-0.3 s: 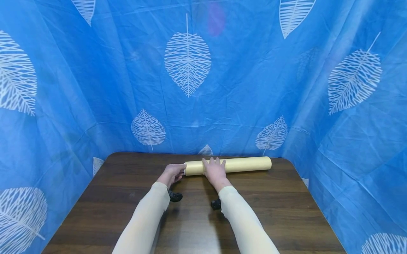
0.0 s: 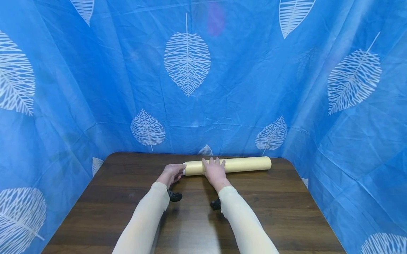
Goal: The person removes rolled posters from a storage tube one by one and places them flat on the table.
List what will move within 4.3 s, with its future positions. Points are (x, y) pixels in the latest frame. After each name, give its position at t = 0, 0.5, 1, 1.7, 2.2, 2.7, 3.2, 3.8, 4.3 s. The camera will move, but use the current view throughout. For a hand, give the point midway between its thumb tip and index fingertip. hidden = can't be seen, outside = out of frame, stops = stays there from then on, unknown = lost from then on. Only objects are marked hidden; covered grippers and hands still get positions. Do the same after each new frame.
right hand: (204, 167) (204, 167) (204, 167) (189, 168) stops

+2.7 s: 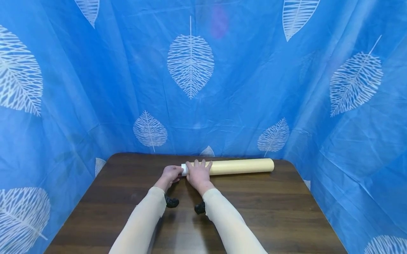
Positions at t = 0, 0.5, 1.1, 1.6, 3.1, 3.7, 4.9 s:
left hand: (183, 170) (182, 171) (180, 172) (180, 171) (180, 170) (178, 169) (174, 170)

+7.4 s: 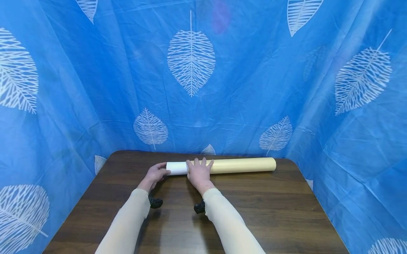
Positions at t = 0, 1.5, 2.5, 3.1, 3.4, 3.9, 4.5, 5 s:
white rolled poster: (177, 168) (176, 169) (175, 169) (172, 169) (172, 169) stops
left hand: (169, 168) (167, 168) (163, 168) (160, 168) (158, 168) (156, 169) (153, 169) (151, 169)

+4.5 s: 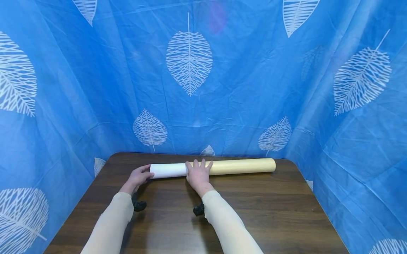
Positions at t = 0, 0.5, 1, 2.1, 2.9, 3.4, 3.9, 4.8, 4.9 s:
white rolled poster: (169, 171) (168, 171) (167, 171) hidden hidden (162, 172) stops

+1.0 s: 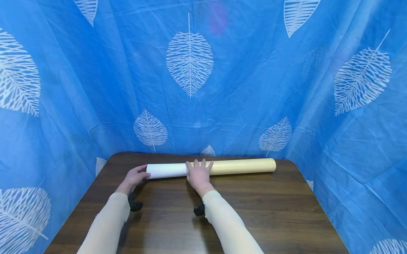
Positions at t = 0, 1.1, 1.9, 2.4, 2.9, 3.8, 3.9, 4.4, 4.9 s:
white rolled poster: (167, 171) hidden hidden (162, 172) (161, 172) (160, 172) stops

